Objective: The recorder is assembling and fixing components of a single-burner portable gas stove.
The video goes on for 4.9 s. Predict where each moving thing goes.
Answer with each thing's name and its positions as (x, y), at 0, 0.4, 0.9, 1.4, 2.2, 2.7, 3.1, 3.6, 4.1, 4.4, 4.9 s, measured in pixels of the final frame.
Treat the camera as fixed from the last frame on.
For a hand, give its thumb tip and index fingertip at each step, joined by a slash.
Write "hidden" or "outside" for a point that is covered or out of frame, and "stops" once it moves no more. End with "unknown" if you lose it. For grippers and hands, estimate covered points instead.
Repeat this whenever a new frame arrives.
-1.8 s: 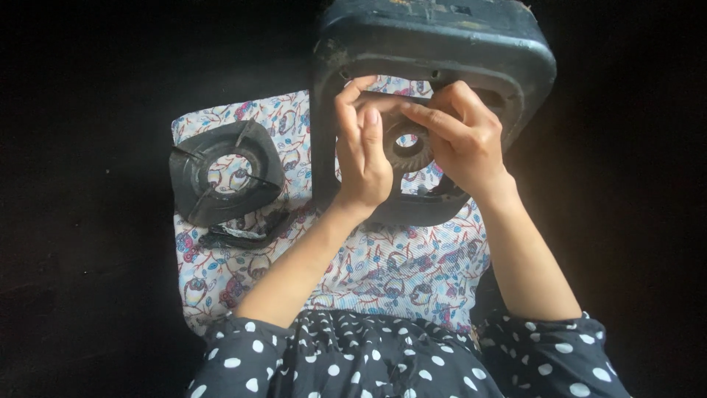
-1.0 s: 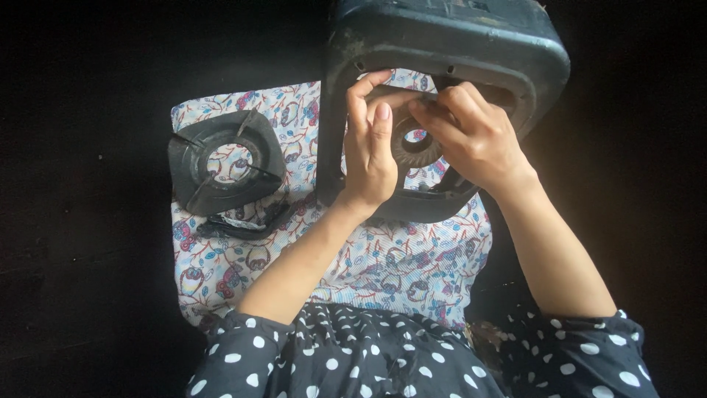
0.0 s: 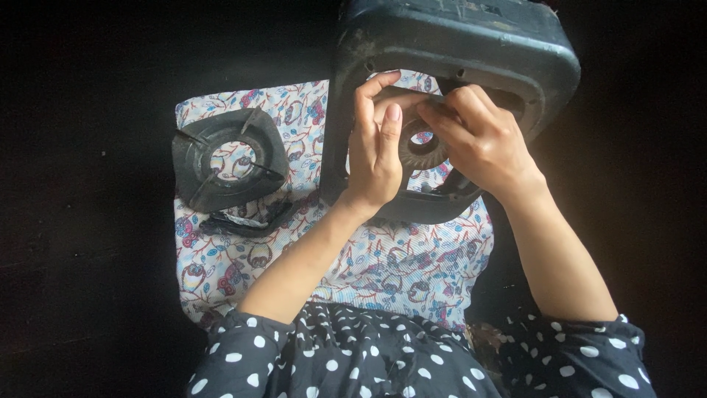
dark gray portable gas stove: (442, 102) (442, 102) (432, 106) (427, 99) (402, 111) (394, 154) (389, 161) (386, 160) (386, 160) (385, 153) (343, 129)
left hand: (395, 113)/(398, 79) (393, 113)/(396, 78) (382, 96)/(387, 70) (426, 94)/(423, 75) (334, 147)/(330, 131) (333, 152)/(343, 150) (338, 173)/(310, 156) (368, 140)/(369, 124) (348, 156)/(326, 123) (330, 176)/(324, 162) (320, 187)/(329, 174)
right hand: (447, 124)/(423, 106) (451, 123)/(419, 108) (509, 120)/(558, 106) (451, 161)/(474, 129) (451, 144)/(465, 120) (446, 134)/(440, 143) (436, 147)/(451, 139) (394, 153)/(395, 155) (467, 170)/(465, 162) (470, 176)/(452, 175) (393, 159)/(395, 116)

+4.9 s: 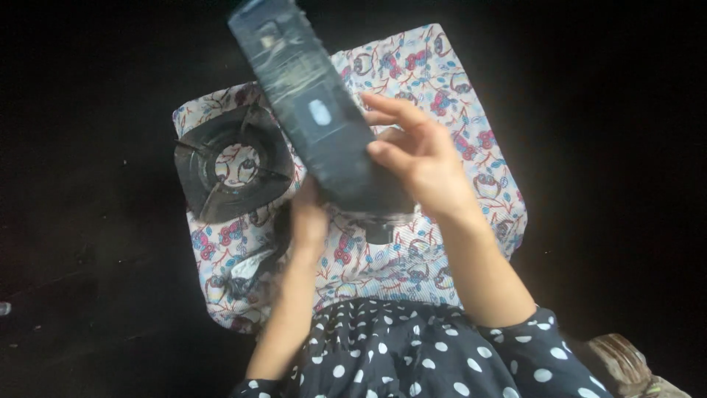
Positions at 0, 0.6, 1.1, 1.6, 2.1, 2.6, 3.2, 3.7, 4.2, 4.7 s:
dark gray portable gas stove: (323, 113) (290, 137) (292, 150) (310, 147) (313, 139) (315, 138) (318, 138) (321, 143) (334, 140) (334, 132)
left hand: (313, 177)/(324, 158) (260, 183)/(209, 144) (265, 179)/(207, 123) (323, 204)/(250, 137) (314, 207)/(248, 137) (319, 205)/(261, 135) (319, 210)/(262, 140) (320, 216)/(265, 144) (326, 213)/(276, 142) (322, 203)/(277, 130)
right hand: (374, 147)/(369, 95) (374, 200)/(365, 173) (362, 243)/(352, 207) (371, 222)/(357, 190) (327, 151)/(329, 142) (320, 146)/(326, 150) (341, 239)/(340, 183) (354, 227)/(343, 193) (350, 229)/(350, 184) (333, 149)/(337, 148)

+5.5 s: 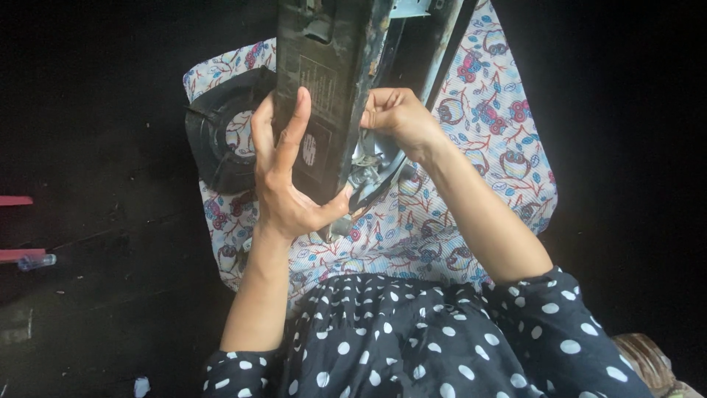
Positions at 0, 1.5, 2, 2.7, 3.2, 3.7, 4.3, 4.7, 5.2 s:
dark gray portable gas stove: (362, 105) (337, 98) (342, 95) (344, 94) (350, 93) (353, 88) (357, 85) (367, 80) (383, 66)
left hand: (342, 188)/(304, 103) (331, 117)/(308, 83) (345, 111)/(329, 111) (345, 108)/(333, 108) (351, 112)/(337, 109) (352, 99)/(339, 96) (360, 101)/(345, 99) (375, 81)/(345, 48) (404, 25)/(419, 31)
right hand: (358, 117)/(362, 119) (334, 197)/(356, 154) (334, 196)/(355, 156) (334, 195)/(354, 158) (335, 194)/(360, 154) (336, 187)/(358, 153) (342, 189)/(374, 147) (357, 171)/(390, 128) (369, 150)/(404, 110)

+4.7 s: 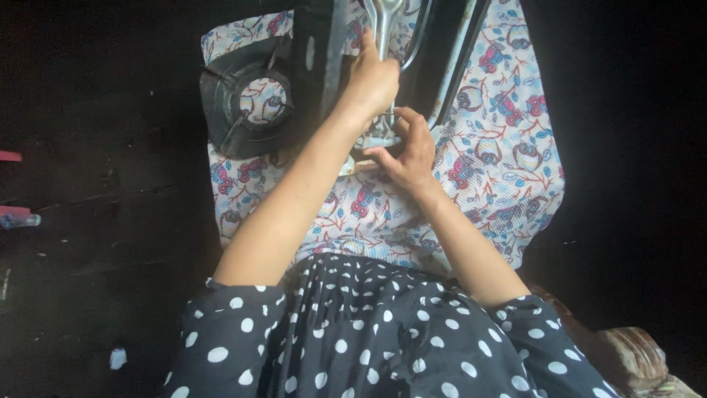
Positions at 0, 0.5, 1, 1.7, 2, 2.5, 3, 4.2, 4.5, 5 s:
dark gray portable gas stove: (381, 61) (398, 48) (396, 48) (387, 57) (369, 64) (361, 61) (381, 52) (380, 20) (382, 17) (370, 29)
left hand: (388, 62)/(362, 28) (423, 8)/(437, 17) (423, 9)/(435, 20) (389, 64)/(371, 24) (367, 85)/(357, 83) (357, 70)/(351, 77) (391, 24)/(390, 26) (365, 11)/outside (318, 35)/(317, 10) (333, 66)/(354, 52)
right hand: (362, 151)/(400, 110) (377, 130)/(414, 93) (379, 124)/(411, 92) (360, 148)/(395, 112) (354, 158)/(378, 123) (348, 154)/(373, 115) (378, 112)/(400, 73) (360, 133)/(380, 97) (368, 140)/(387, 102) (391, 133)/(399, 103)

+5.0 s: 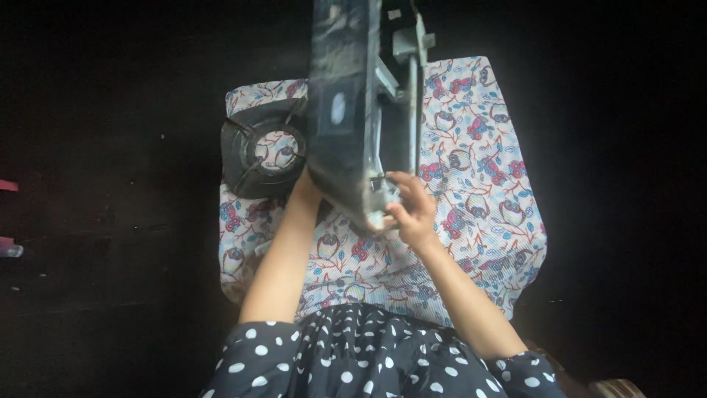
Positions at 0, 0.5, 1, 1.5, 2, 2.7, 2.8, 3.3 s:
dark gray portable gas stove: (367, 111) (404, 105) (386, 116) (402, 149) stops
left hand: (331, 138)/(350, 126) (357, 117)/(357, 117) (409, 138)/(377, 128) (424, 153)/(404, 141) (378, 74)/(384, 74) (377, 70)/(380, 71) (376, 74)/(380, 73) (392, 74)/(397, 68)
right hand: (385, 203)/(392, 175) (420, 184)/(416, 171) (500, 108)/(467, 99) (461, 121)/(476, 103) (387, 101)/(418, 67) (386, 102)/(412, 71) stops

